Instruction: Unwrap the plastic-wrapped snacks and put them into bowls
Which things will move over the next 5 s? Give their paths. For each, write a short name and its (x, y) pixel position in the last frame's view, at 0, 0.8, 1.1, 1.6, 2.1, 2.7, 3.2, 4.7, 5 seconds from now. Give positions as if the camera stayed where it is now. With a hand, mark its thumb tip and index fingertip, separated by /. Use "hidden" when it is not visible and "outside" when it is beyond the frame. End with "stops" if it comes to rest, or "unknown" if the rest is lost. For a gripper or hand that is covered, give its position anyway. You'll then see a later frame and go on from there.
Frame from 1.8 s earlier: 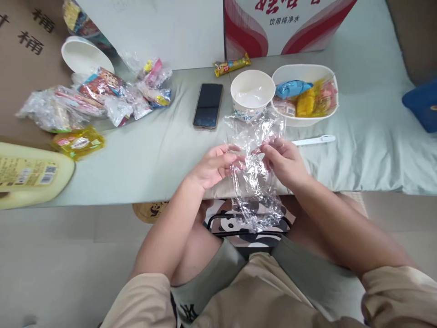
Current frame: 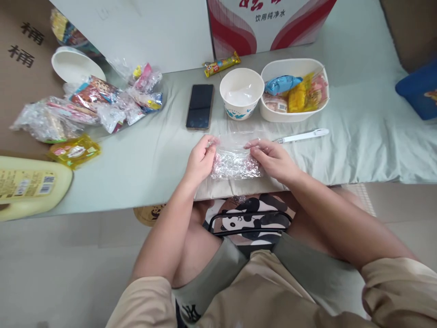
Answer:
clear plastic wrap: (236, 159) (238, 149) (242, 142) (264, 138) hidden hidden hidden hidden hidden
blue and yellow snack packets: (150, 102) (150, 102) (150, 102) (150, 102) (150, 102) (154, 109) (225, 138) (223, 138) (237, 141)
left hand: (221, 143)/(218, 143) (216, 152)/(206, 136) (241, 162)/(234, 140) (237, 157)/(238, 141) (220, 150)/(221, 150) (212, 157)/(214, 158) (221, 145)/(223, 130) (222, 138)/(217, 129) (233, 150)/(219, 133)
right hand: (245, 150)/(243, 149) (253, 149)/(257, 136) (250, 156)/(254, 156) (255, 139)/(266, 136) (219, 84)/(231, 84) (157, 117)/(156, 115) (243, 174)/(236, 175) (262, 158)/(263, 139) (239, 159)/(239, 146)

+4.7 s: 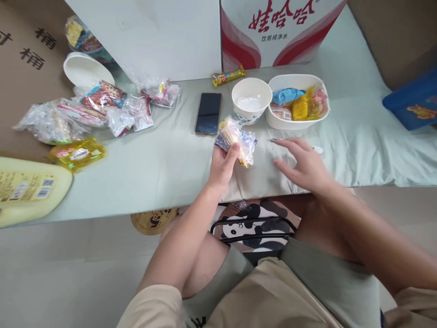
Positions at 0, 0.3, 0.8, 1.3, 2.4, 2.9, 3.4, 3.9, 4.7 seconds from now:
clear plastic wrap: hidden (240, 143) (224, 155) (221, 164) (219, 170) (232, 158) (225, 164) (233, 168) (273, 210)
blue and yellow snack packets: (236, 141) (249, 145) (248, 151) (243, 157) (231, 160) (272, 141) (296, 100) stops
left hand: (238, 141)/(229, 133) (248, 152)/(232, 137) (203, 147)/(202, 143) (214, 142)/(210, 148) (223, 161)/(213, 161) (205, 144)/(199, 147) (210, 151)/(198, 144) (226, 176)/(227, 156) (233, 167)/(229, 168)
right hand: (272, 161)/(271, 143) (250, 161)/(249, 150) (273, 148)/(269, 141) (258, 166)/(247, 162) (245, 168)/(227, 153) (261, 154)/(267, 124) (263, 146)/(257, 140) (249, 170)/(245, 162) (248, 185)/(247, 187)

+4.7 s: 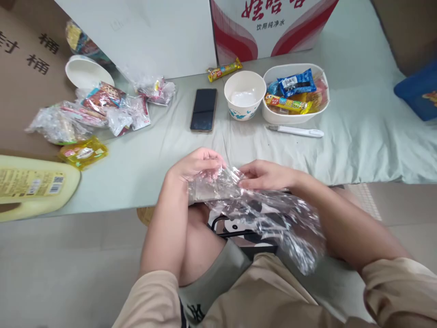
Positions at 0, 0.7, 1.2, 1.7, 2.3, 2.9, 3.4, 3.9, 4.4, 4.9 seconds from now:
clear plastic wrap: (263, 208) (232, 157) (232, 162) (232, 159) (235, 158) (244, 148) (245, 147) hidden hidden hidden
pink and dark snack packets: (156, 88) (156, 88) (156, 88) (156, 88) (156, 88) (156, 88) (156, 88) (156, 88) (156, 88) (148, 85)
left hand: (224, 164)/(222, 165) (228, 152)/(226, 150) (220, 153)/(220, 149) (225, 154)/(216, 135) (222, 157)/(222, 151) (238, 155)/(229, 147) (233, 149)/(224, 136) (212, 145)/(210, 148) (202, 137)/(199, 144) (194, 138)/(191, 144)
right hand: (239, 183)/(239, 184) (244, 151)/(238, 153) (250, 149)/(242, 147) (242, 156)/(249, 129) (250, 152)/(248, 149) (245, 150)/(251, 151) (247, 152)/(261, 152) (236, 115)/(232, 115) (172, 98)/(161, 80) (153, 89)/(147, 78)

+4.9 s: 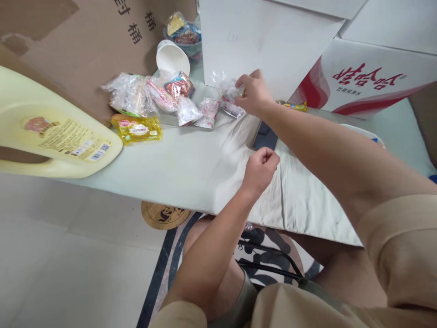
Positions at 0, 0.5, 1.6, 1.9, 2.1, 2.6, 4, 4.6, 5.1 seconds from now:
clear plastic wrap: hidden hidden hidden (294, 169) (290, 171) (285, 166) (321, 193) (305, 191) (308, 193)
pink and dark snack packets: (231, 91) (305, 177) (294, 158) (293, 173) (295, 178) (310, 170) (305, 189) (326, 183) (310, 188)
white craft knife: (348, 182) (348, 182) (311, 183) (335, 177) stops
left hand: (279, 157)/(276, 163) (324, 180)/(302, 159) (307, 164)/(280, 144) (292, 155)/(281, 154) (291, 161)/(277, 153) (271, 169)/(278, 158) (318, 187)/(307, 188) (288, 170)/(280, 173) (293, 174)/(284, 177)
right hand: (238, 98)/(236, 86) (294, 195)/(302, 190) (332, 188)/(315, 187) (330, 188)/(322, 172) (306, 198)/(306, 173) (329, 190)/(327, 169) (307, 204)/(311, 178) (327, 191)/(323, 181) (312, 199)/(312, 176)

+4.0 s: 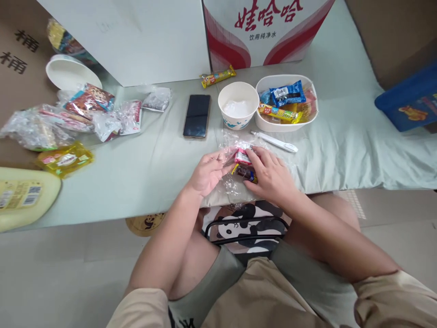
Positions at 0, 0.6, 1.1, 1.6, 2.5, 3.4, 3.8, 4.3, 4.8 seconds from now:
clear plastic wrap: (232, 169) (229, 169) (223, 172) (228, 154) (210, 152) (211, 158) (230, 166) (234, 159) (232, 173)
pink and dark snack packets: (244, 163) (256, 152) (248, 161) (317, 107) (282, 113) (288, 115) stops
left hand: (226, 164)/(219, 169) (204, 155)/(200, 160) (199, 161)/(195, 165) (189, 154)/(186, 154) (170, 152)/(169, 151) (177, 151)/(176, 152) (183, 163)/(174, 156) (198, 167)/(198, 170) (195, 162)/(193, 167)
right hand: (247, 178)/(244, 151) (256, 160)/(253, 150) (251, 172)/(245, 148) (291, 130)/(298, 97) (294, 116)/(289, 96) (230, 188)/(222, 168) (247, 200)/(244, 200) (270, 171)/(269, 158) (270, 168)/(270, 157)

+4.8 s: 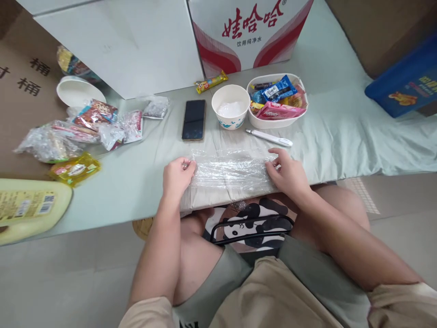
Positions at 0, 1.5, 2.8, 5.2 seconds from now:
clear plastic wrap: (231, 170) (236, 162) (238, 159) hidden
left hand: (195, 163)/(193, 168) (219, 161)/(218, 147) (230, 161)/(227, 156) (222, 168)/(209, 175)
right hand: (266, 162)/(266, 152) (250, 161)/(243, 153) (247, 161)/(247, 158) (162, 124)/(153, 108)

